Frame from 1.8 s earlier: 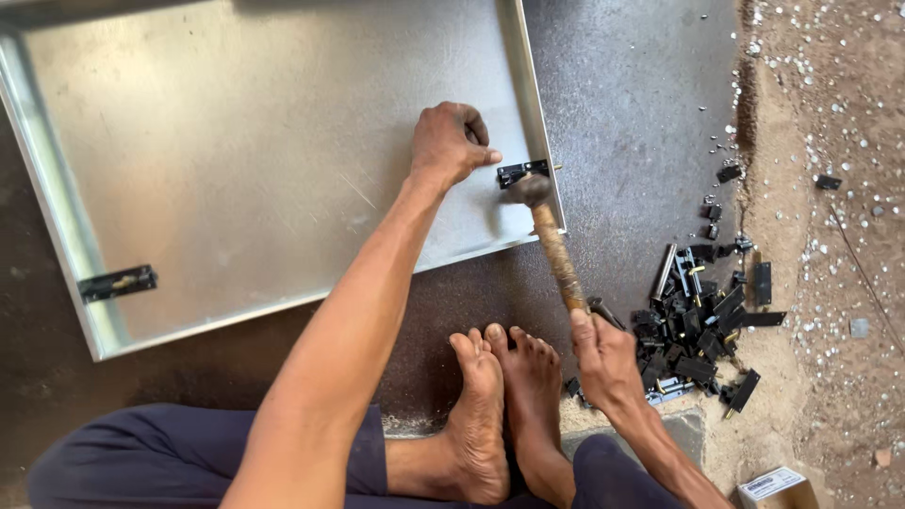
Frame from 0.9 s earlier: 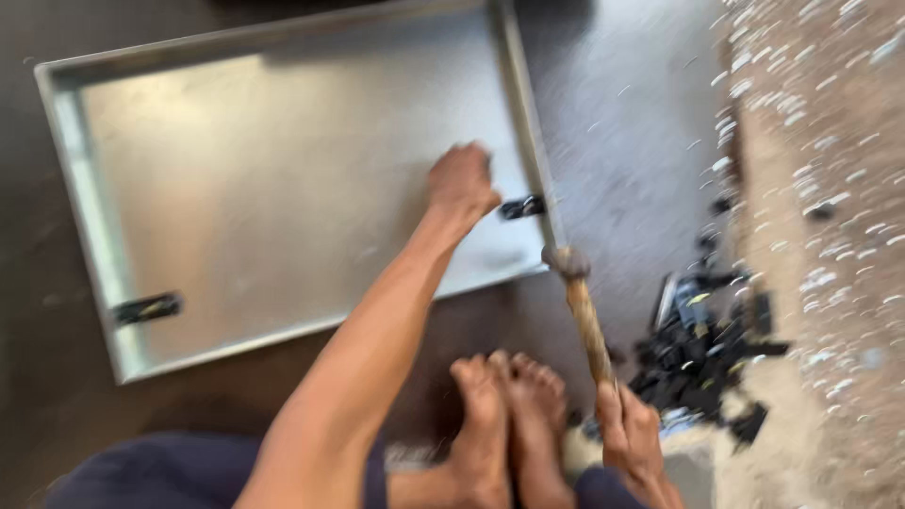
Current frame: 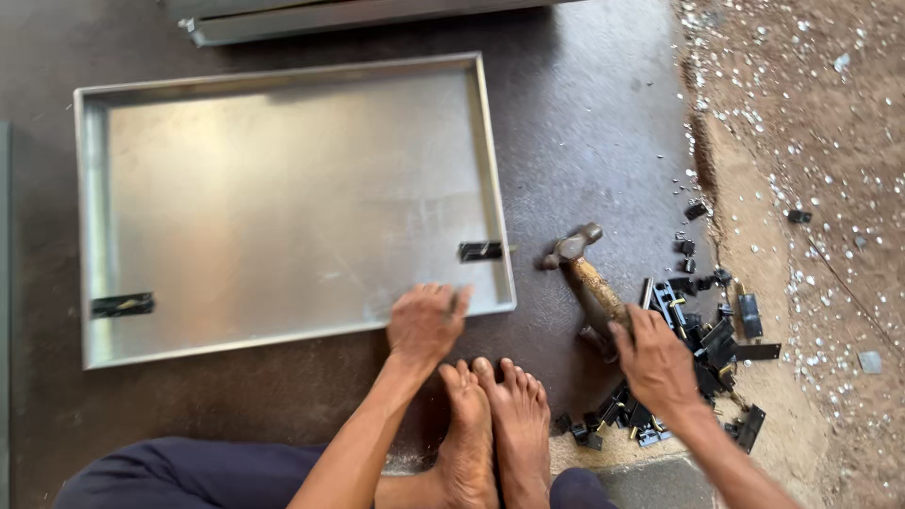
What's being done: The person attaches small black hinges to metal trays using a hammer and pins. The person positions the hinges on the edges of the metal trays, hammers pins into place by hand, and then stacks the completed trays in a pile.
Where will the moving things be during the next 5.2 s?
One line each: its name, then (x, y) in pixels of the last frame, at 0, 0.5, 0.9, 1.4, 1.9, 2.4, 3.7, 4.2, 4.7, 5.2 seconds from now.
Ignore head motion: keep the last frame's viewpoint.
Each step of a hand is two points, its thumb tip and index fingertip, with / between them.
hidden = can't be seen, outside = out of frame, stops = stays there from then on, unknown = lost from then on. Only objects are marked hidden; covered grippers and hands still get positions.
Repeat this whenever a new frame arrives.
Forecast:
shallow metal tray: (291, 212) (290, 210) (281, 222) (352, 322) outside outside hidden hidden hidden hidden
shallow metal tray: hidden hidden hidden outside outside outside outside (254, 258) (262, 245) (262, 245)
wooden-handled ball-peen hammer: (601, 294) (604, 268) (597, 343) (597, 343) (597, 343) (597, 343) (597, 343) (554, 365) (564, 366) (564, 473)
thick cylindrical steel punch: (597, 342) (597, 342) (597, 342) (597, 342) hidden hidden (589, 226) (586, 337) stops
left hand: (466, 283)/(445, 298) (459, 275)/(444, 299) (470, 240)/(450, 267) (313, 385)/(325, 374) outside outside (342, 45)/(299, 29) (272, 384)/(257, 359) (391, 438)/(382, 392) outside/(495, 503)
right hand: (617, 327)/(630, 306) (626, 280)/(620, 267) (569, 339)/(564, 312) (456, 389)/(447, 372) outside (87, 480)/(86, 455) (583, 231)/(592, 218) (557, 372)/(565, 339) (540, 366)/(564, 334) (552, 465)/(564, 437)

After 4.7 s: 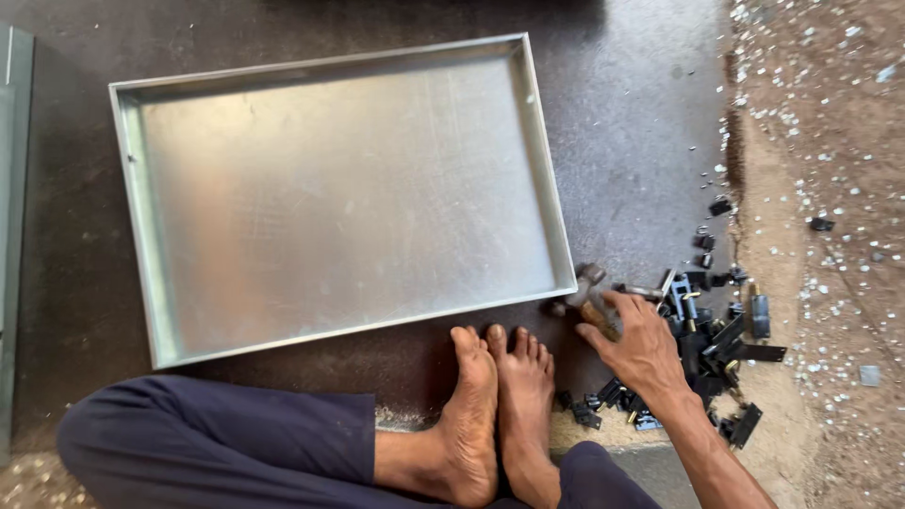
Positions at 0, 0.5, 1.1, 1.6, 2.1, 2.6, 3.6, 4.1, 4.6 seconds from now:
shallow metal tray: (342, 201) (342, 201) (326, 216) (307, 239) (346, 229) stops
wooden-handled ball-peen hammer: (611, 325) (611, 426) (624, 412) stops
small black hinge with brass pin: hidden hidden hidden (689, 319) (535, 217) (567, 180) (483, 157) (490, 155) (517, 152)
left hand: (469, 384)/(459, 342) (561, 494)/(563, 444) (449, 340)/(426, 309) (409, 369)/(393, 338) (473, 231)/(472, 224) (559, 194)/(552, 182) (465, 178)/(469, 166) (479, 186)/(472, 163) (498, 179)/(494, 163)
right hand: (583, 328)/(605, 298) (595, 420)/(605, 395) (661, 311)/(678, 302) (687, 330)/(692, 326) (663, 179)/(671, 172) (669, 177)/(670, 176) (519, 156)/(517, 126) (505, 202)/(515, 200) (576, 314)/(592, 299)

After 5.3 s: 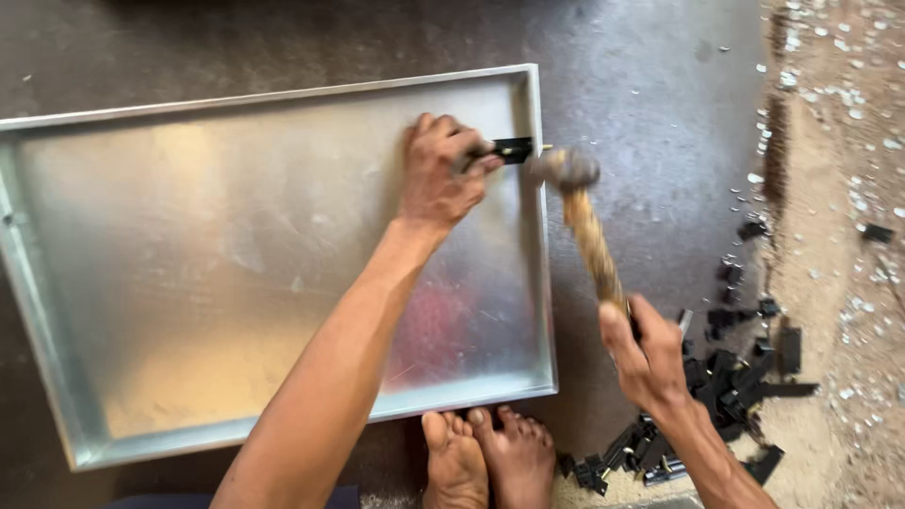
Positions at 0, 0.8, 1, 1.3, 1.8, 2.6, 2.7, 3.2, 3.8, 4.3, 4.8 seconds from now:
wooden-handled ball-peen hammer: (597, 257) (748, 208) (823, 256) (804, 285) (647, 257) (656, 200) (696, 229) (690, 301) outside outside (648, 331)
small black hinge with brass pin: (506, 151) (516, 138) (516, 138) (516, 138) (516, 138) (516, 138) (516, 138) (516, 138) (516, 138) (516, 138) (481, 119)
thin steel punch: (684, 322) (679, 314) (678, 312) (677, 309) (511, 83) (503, 85) (555, 87) (633, 229) hidden hidden (736, 330)
thick cylindrical steel punch: (647, 329) (647, 329) (647, 329) (647, 329) (647, 329) (647, 329) (647, 329) (591, 228) (522, 104) (518, 87) (766, 362)
left hand: (496, 153)/(484, 144) (528, 173)/(541, 160) (656, 307)/(674, 308) (655, 288)/(678, 291) (512, 97)/(517, 75) (502, 82)/(516, 78) (531, 118)/(540, 113) (612, 246)/(620, 224) (510, 111)/(522, 80) (505, 103)/(519, 71) (509, 133)/(495, 98)
right hand: (608, 309)/(611, 314) (720, 277)/(698, 301) (782, 320)/(748, 342) (772, 347)/(741, 363) (665, 314)/(656, 337) (665, 256)/(663, 299) (690, 274)/(679, 309) (689, 346)/(679, 383) (778, 311)/(738, 315) (723, 238)/(680, 247) (657, 361)/(667, 366)

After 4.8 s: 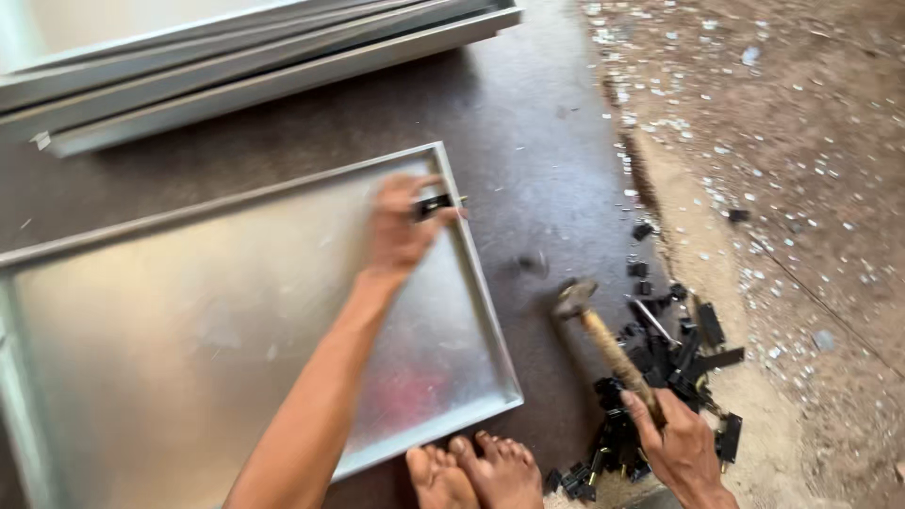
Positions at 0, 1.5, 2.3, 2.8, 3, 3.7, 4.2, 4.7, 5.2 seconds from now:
shallow metal tray: (247, 342) (259, 357) (293, 334) stops
wooden-handled ball-peen hammer: (614, 361) (588, 341) (583, 308) (522, 280) (547, 278) (550, 267) (629, 218) (705, 255) (599, 315)
small black hinge with brass pin: (433, 206) (440, 256) (449, 201) stops
left hand: (458, 216)/(443, 193) (386, 433)/(353, 438) (423, 195)/(393, 150) (451, 206)/(416, 145) (454, 206)/(418, 146) (453, 210)/(416, 144) (448, 208)/(414, 127) (449, 205)/(409, 123) (454, 190)/(422, 151)
right hand: (629, 388)/(642, 393) (498, 275)/(503, 250) (598, 378)/(602, 366) (556, 333)/(558, 362) (567, 336)/(570, 368) (575, 336)/(576, 362) (608, 327)/(590, 335) (583, 305)/(574, 318) (620, 365)/(632, 389)

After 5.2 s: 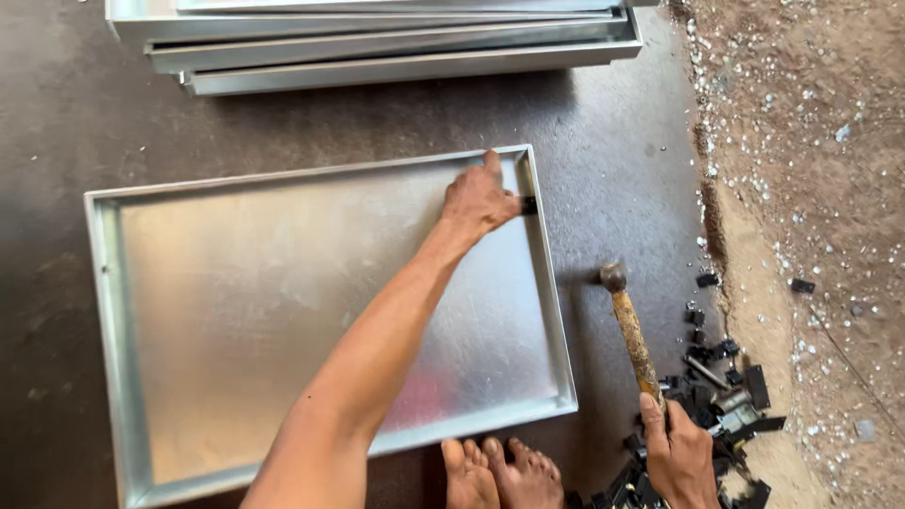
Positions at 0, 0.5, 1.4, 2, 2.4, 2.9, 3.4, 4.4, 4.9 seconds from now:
shallow metal tray: (328, 317) (334, 339) (249, 393) (322, 301) stops
wooden-handled ball-peen hammer: (633, 342) (607, 359) stops
small black hinge with brass pin: (525, 206) (519, 262) outside (177, 446) (157, 422) stops
small black hinge with brass pin: hidden hidden hidden (753, 384) (525, 379) (467, 338) (471, 318) (479, 308) (483, 309)
left hand: (510, 197)/(483, 154) (428, 449)/(408, 440) (167, 501)/(169, 436) (450, 383)/(427, 381) (496, 369)/(487, 331) (445, 342)/(432, 309) (443, 310)/(445, 290) (461, 308)/(466, 296) (467, 313)/(461, 294)
right hand: (647, 395)/(653, 420) (606, 410)/(612, 392) (386, 453)/(382, 440) (732, 369)/(748, 353) (639, 314)/(639, 296) (658, 254)/(658, 253) (515, 318)/(512, 307) (506, 301)/(500, 292) (492, 318)/(502, 315)

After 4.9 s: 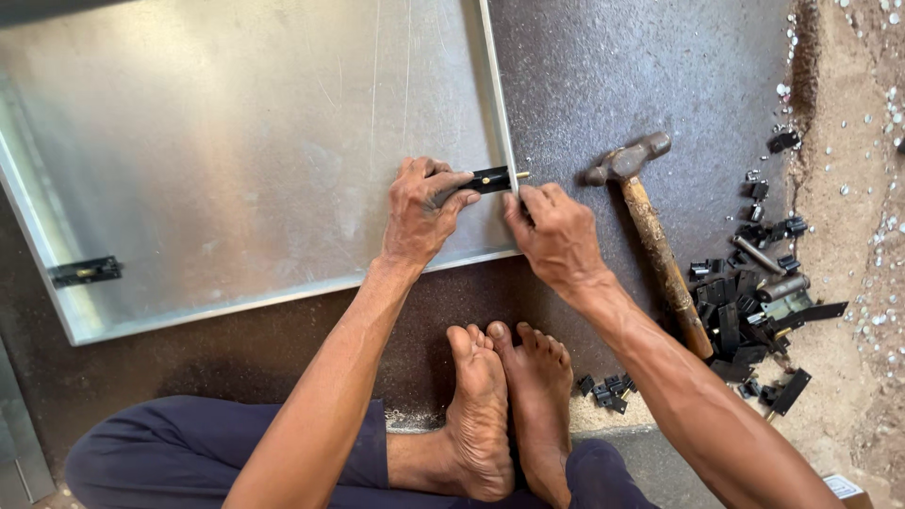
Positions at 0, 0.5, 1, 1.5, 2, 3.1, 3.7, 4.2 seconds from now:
wooden-handled ball-peen hammer: (659, 254) (659, 254) (635, 238) (589, 227) (649, 308) (615, 309) (613, 215) (678, 305)
small black hinge with brass pin: (488, 180) (508, 168) (513, 177) (514, 182) (541, 187) stops
thin steel punch: (758, 254) (758, 254) (758, 254) (758, 254) (758, 254) (532, 131) (538, 132) (565, 147)
left hand: (480, 196)/(473, 173) (506, 178)/(495, 164) (508, 182)/(495, 173) (508, 177)/(496, 176) (620, 204)/(643, 184) (529, 136)/(537, 118) (521, 147)/(538, 125) (552, 164)/(556, 149)
right hand: (510, 201)/(524, 199) (584, 221)/(608, 200) (639, 305)/(632, 314) (595, 276)/(595, 304) (664, 374)/(650, 403) (632, 362)/(627, 396) (662, 301)/(649, 327) (680, 370)/(657, 395)

